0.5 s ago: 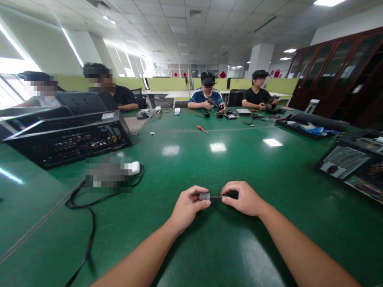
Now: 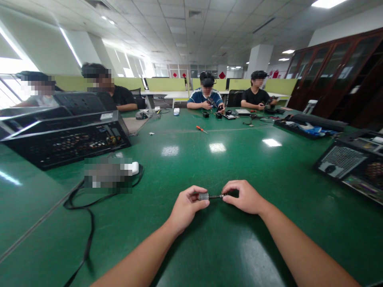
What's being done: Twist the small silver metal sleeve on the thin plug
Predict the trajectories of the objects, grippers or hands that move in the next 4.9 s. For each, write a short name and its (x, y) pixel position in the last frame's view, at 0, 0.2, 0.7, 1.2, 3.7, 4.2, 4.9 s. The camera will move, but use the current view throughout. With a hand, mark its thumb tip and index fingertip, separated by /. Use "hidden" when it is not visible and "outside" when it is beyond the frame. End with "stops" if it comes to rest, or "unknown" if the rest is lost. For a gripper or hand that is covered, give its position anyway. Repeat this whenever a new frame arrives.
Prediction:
grey adapter with thin black stem and silver tip: (209, 197) (209, 196) (210, 196) (209, 196) hidden hidden (200, 226)
right hand: (225, 198)/(222, 197) (225, 198)/(223, 197) (227, 197)/(224, 197) (229, 195)/(227, 195) outside outside (216, 186)/(206, 199)

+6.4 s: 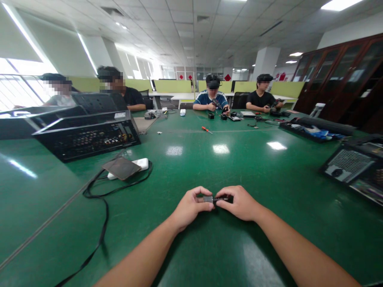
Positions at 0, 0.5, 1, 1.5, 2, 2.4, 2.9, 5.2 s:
grey adapter with thin black stem and silver tip: (214, 199) (213, 200) (213, 199) (212, 200) (213, 199) (212, 199) (212, 198) outside
right hand: (218, 203)/(215, 202) (222, 203)/(219, 201) (224, 203)/(222, 201) (225, 202)/(223, 201) (226, 200)/(223, 199) (227, 200)/(224, 198) (228, 199)/(225, 197) outside

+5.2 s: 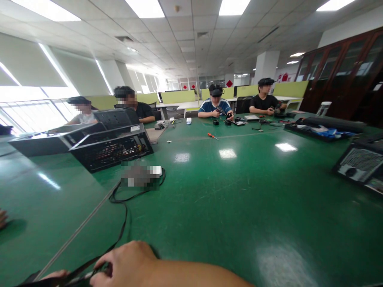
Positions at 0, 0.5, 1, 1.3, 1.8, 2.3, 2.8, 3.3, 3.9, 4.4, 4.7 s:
grey adapter with thin black stem and silver tip: (84, 280) (87, 281) (187, 226) (230, 202) (229, 201) stops
right hand: outside/(92, 276) outside/(94, 280) (186, 228)/(182, 212) (246, 182)/(239, 182) (233, 209)/(229, 198) (232, 204)/(228, 203) (233, 204)/(229, 203) (234, 203)/(230, 202) stops

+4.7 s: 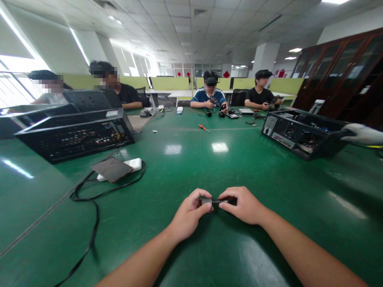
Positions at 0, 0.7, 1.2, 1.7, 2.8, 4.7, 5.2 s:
right hand: (221, 205)/(217, 203) (223, 204)/(219, 202) (225, 203)/(221, 202) (226, 202)/(222, 201) (230, 199)/(227, 198) unknown

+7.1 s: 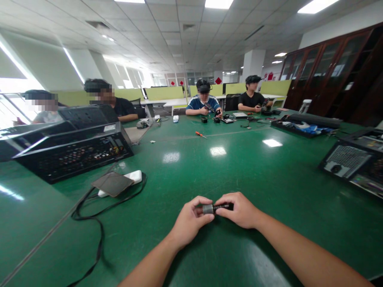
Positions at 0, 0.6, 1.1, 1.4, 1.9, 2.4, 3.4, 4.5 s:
right hand: (218, 211)/(213, 209) (219, 211)/(215, 210) (220, 211)/(216, 209) (221, 211)/(217, 209) (222, 211)/(218, 209) (223, 210)/(220, 209) (225, 208)/(222, 207) (229, 205)/(225, 203)

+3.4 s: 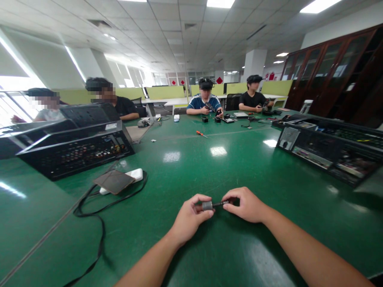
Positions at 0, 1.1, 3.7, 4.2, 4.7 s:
grey adapter with thin black stem and silver tip: (214, 205) (212, 203) hidden hidden (174, 273)

